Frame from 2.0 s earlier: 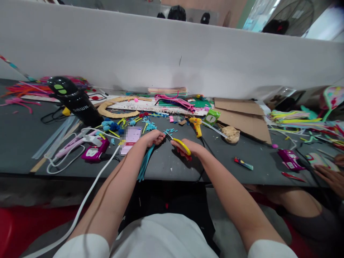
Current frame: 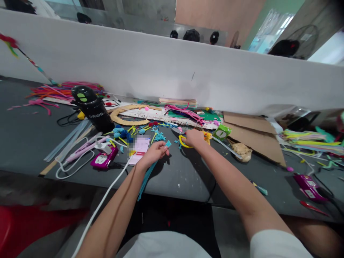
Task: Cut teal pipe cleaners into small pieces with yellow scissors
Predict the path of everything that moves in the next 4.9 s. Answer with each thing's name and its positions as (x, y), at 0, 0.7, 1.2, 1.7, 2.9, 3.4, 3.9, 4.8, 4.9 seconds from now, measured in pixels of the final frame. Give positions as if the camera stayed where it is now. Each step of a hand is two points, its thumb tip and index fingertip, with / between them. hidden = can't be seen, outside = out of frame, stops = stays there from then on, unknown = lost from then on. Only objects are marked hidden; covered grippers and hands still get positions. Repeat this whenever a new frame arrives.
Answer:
yellow-handled scissors: (184, 139) (184, 141) (195, 154) (195, 167) (191, 164) (190, 164) (190, 161) (197, 162) (196, 162)
bunch of teal pipe cleaners: (151, 170) (152, 170) (155, 167) (157, 169) (159, 169) (158, 168) (158, 166) (160, 164) (160, 163)
left hand: (171, 147)/(167, 150) (171, 148)/(168, 151) (174, 149)/(171, 151) (174, 145)/(173, 150) (178, 148)/(174, 151) (179, 149)/(175, 151) (178, 147)/(174, 148) stops
right hand: (181, 139)/(187, 136) (183, 141)/(189, 138) (191, 154)/(202, 155) (190, 170)/(199, 176) (185, 162)/(191, 172) (184, 161)/(191, 172) (181, 157)/(189, 168) (190, 157)/(193, 170) (189, 158)/(193, 170)

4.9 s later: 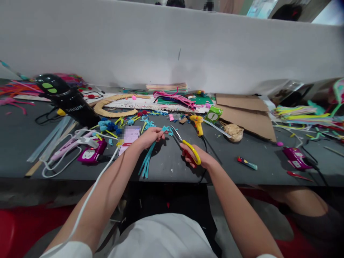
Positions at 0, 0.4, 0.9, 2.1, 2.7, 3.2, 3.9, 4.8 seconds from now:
right hand: (179, 143)/(184, 155) (175, 148)/(183, 158) (175, 149)/(184, 159) (175, 147)/(183, 157) (174, 147)/(183, 157) (173, 147)/(182, 157) (171, 145)/(181, 155) (176, 145)/(183, 155)

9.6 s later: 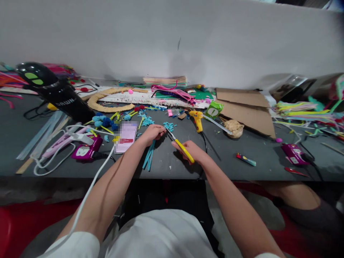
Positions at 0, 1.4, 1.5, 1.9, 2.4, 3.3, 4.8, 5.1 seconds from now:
yellow-handled scissors: (180, 145) (183, 144) (183, 144) (181, 146) (181, 147) (181, 147) (180, 146) (184, 127)
right hand: (172, 145)/(183, 153) (174, 142)/(183, 152) (174, 143)/(183, 153) (174, 146)/(182, 155) (174, 146)/(183, 156) (174, 146)/(183, 156) (172, 146)/(182, 154) (173, 130)/(181, 136)

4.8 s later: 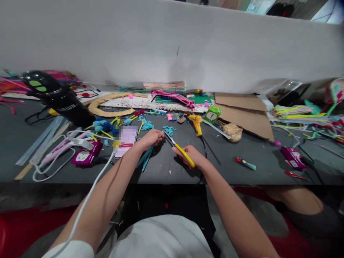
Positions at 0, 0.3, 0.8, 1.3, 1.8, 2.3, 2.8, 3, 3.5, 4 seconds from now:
yellow-handled scissors: (180, 150) (184, 131) (174, 129) (175, 127) (180, 120) (179, 119) (180, 120) (180, 121) (179, 121) (177, 124)
bunch of teal pipe cleaners: (149, 152) (149, 152) (151, 151) (151, 149) (158, 141) (161, 143) (158, 143) (159, 144) (162, 145) (165, 146)
left hand: (165, 135)/(163, 137) (168, 133)/(166, 139) (171, 136)/(168, 141) (170, 135)/(169, 142) (156, 143)/(157, 150) (157, 154)/(160, 151) (155, 147)/(151, 153) (156, 149)/(152, 154) (159, 156)/(153, 160) (172, 144)/(172, 140)
right hand: (172, 150)/(182, 158) (173, 135)/(181, 140) (166, 132)/(170, 139) (167, 130)/(171, 140) (173, 125)/(179, 130) (173, 124)/(179, 130) (173, 125)/(180, 131) (172, 126)/(179, 131) (172, 128)/(180, 132) (171, 128)/(178, 134)

